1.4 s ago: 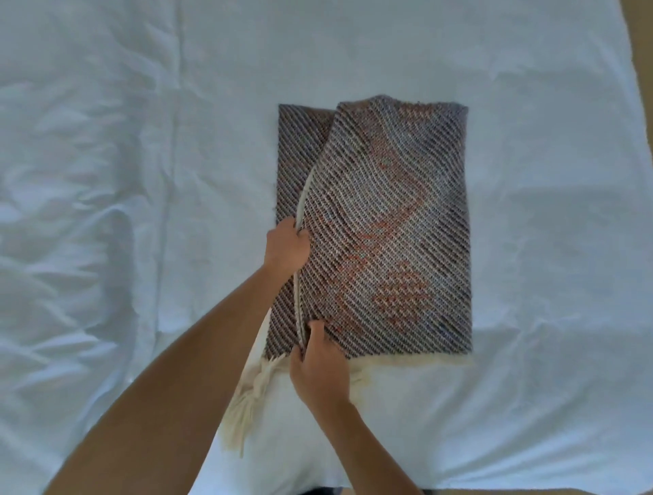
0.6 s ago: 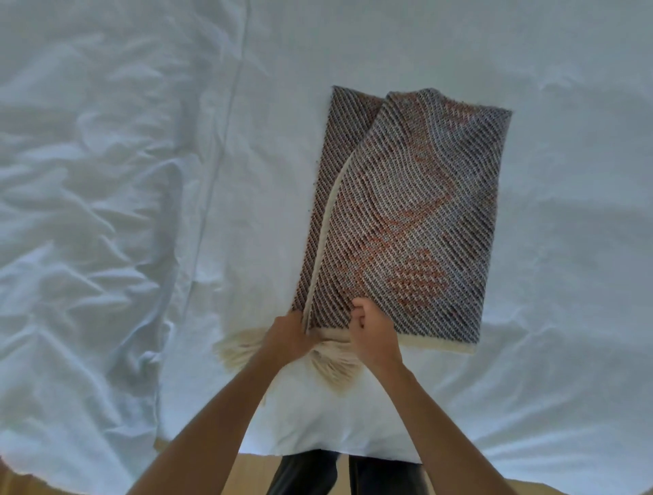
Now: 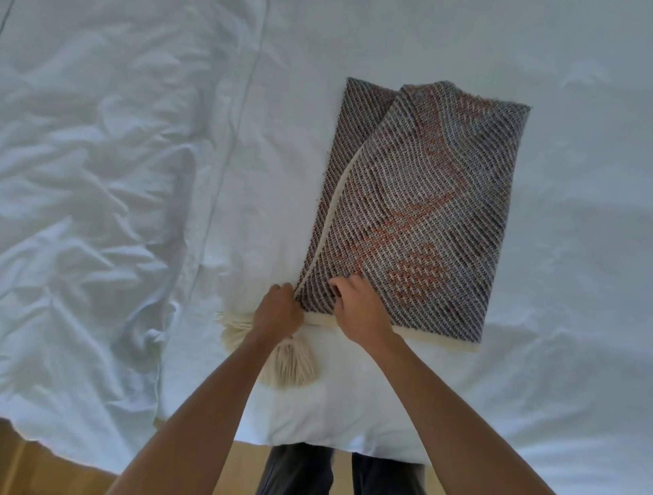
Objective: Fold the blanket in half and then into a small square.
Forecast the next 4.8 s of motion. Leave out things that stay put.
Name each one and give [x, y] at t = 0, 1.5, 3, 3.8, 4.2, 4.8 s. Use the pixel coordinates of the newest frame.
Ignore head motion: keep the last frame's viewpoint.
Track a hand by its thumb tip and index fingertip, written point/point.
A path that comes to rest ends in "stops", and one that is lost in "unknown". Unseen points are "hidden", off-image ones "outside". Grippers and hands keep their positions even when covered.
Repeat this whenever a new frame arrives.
brown woven blanket with tassels: [413, 211] [408, 207] [406, 200] [415, 202] [419, 232] [399, 271]
left hand: [294, 300]/[290, 301] [355, 159]/[348, 163] [385, 110]/[395, 82] [377, 103]/[376, 86] [350, 185]/[358, 163] [315, 330]/[332, 303]
right hand: [338, 295]/[332, 276] [389, 137]/[381, 118] [459, 127]/[461, 97] [483, 117]/[497, 105] [492, 204]/[502, 174] [456, 356]/[449, 331]

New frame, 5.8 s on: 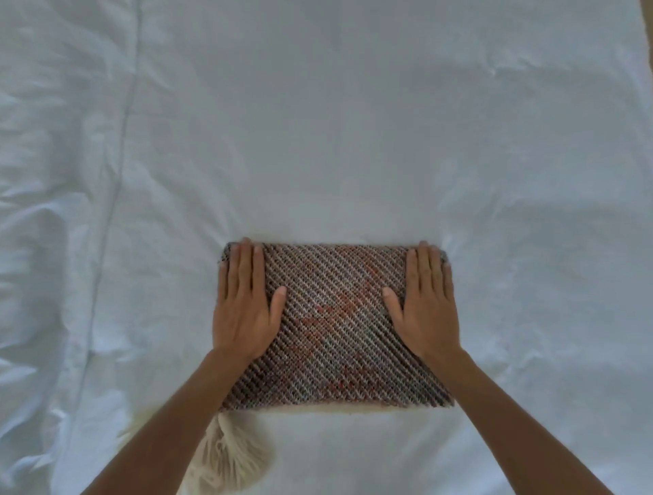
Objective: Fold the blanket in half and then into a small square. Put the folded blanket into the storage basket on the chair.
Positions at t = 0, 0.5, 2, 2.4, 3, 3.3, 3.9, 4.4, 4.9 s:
brown woven blanket with tassels: [336, 325] [336, 327] [349, 369] outside outside outside hidden hidden hidden
left hand: [283, 284]/[255, 246] [328, 335]/[309, 295] [265, 368]/[254, 351] outside/[269, 483] outside outside outside outside unknown
right hand: [385, 286]/[413, 250] [346, 337]/[362, 297] [431, 358]/[447, 335] outside outside outside unknown

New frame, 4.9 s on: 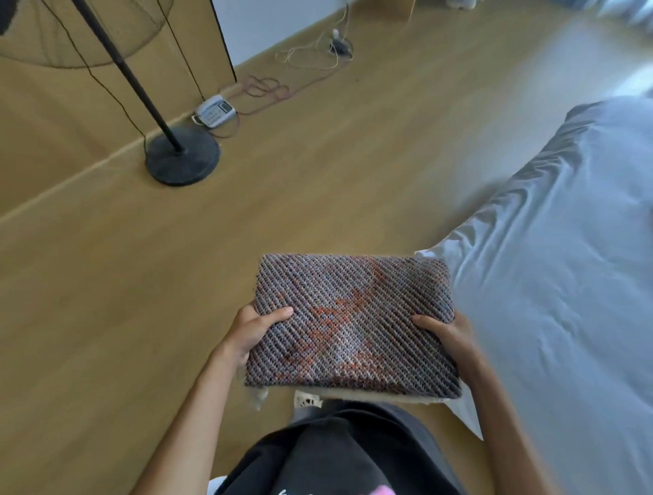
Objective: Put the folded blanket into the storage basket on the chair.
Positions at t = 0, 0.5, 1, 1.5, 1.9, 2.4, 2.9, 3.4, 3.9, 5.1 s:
brown woven blanket with tassels: [353, 325] [419, 195] [451, 112] [491, 57] [556, 29] [606, 1] outside outside outside outside
left hand: [293, 313]/[288, 305] [374, 172]/[368, 172] [416, 91]/[410, 95] [463, 35]/[456, 43] [532, 5]/[523, 13] outside outside outside outside outside
right hand: [411, 317]/[416, 304] [470, 206]/[477, 200] [489, 120]/[499, 116] [528, 65]/[540, 65] [592, 38]/[603, 41] [643, 8]/[649, 15] outside outside outside outside

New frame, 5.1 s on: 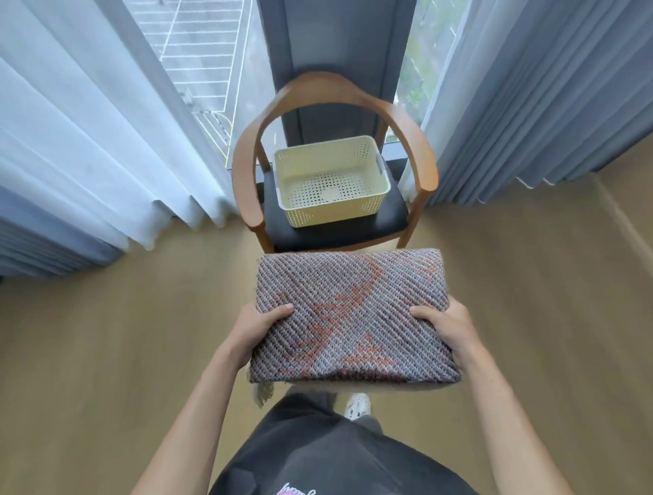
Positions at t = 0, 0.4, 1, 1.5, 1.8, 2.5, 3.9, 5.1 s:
brown woven blanket with tassels: [353, 316] [342, 210] [357, 130] [355, 114] [336, 158] [329, 165] [330, 190] [338, 168]
left hand: [295, 305]/[284, 298] [293, 203]/[285, 201] [314, 121]/[303, 131] [318, 116]/[308, 119] [302, 165]/[297, 162] [311, 173]/[301, 164] [310, 185]/[294, 176] [329, 158]/[326, 165]
right hand: [409, 311]/[417, 294] [387, 197]/[393, 185] [393, 112]/[397, 102] [385, 95]/[388, 89] [367, 145]/[374, 144] [352, 158]/[351, 152] [347, 178]/[355, 168] [389, 171]/[384, 178]

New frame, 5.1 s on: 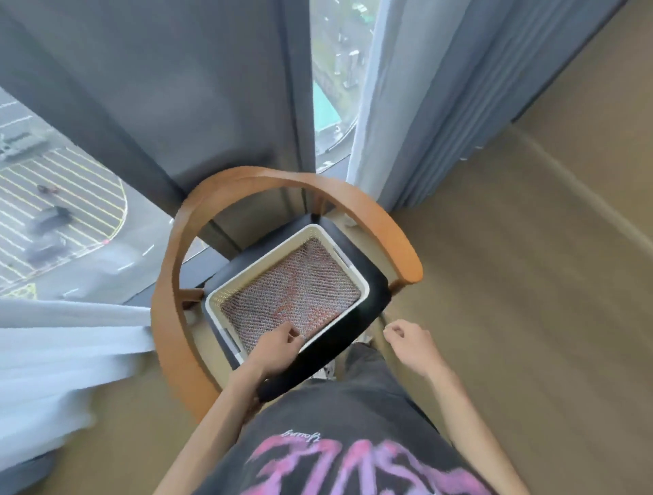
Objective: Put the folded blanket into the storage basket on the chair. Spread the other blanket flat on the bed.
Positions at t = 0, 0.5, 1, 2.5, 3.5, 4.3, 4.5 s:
left hand: [301, 335]/[298, 337] [395, 388]/[391, 381] outside outside unknown
right hand: [387, 328]/[382, 334] [479, 476]/[465, 469] outside outside unknown

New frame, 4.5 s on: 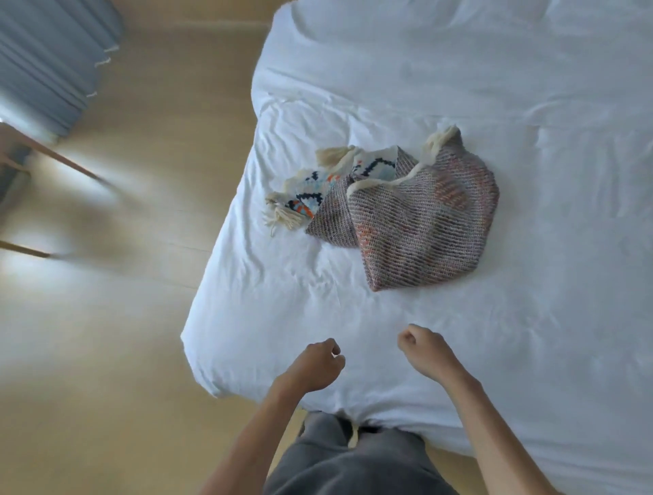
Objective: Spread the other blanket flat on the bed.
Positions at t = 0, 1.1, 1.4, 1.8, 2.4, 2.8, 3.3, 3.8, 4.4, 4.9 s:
colorful geometric patterned blanket with tassels: [400, 211] [393, 216] [382, 224] [379, 228] [382, 227] [389, 240] [392, 243] [396, 254] [402, 258] [428, 265]
left hand: [341, 355]/[338, 354] [339, 224]/[342, 215] [359, 271]/[366, 268] [340, 288]/[345, 271] [360, 297]/[373, 277] [408, 310]/[417, 295] [419, 302]/[423, 284] [453, 368]/[468, 354] [471, 389]/[478, 374] [564, 404]/[578, 390]
right hand: [405, 337]/[409, 351] [374, 215]/[374, 207] [457, 264]/[456, 256] [476, 288]/[470, 265] [496, 319]/[486, 301] [487, 315]/[487, 302] [518, 363]/[506, 350] [559, 412]/[559, 375] [599, 398]/[596, 369] outside

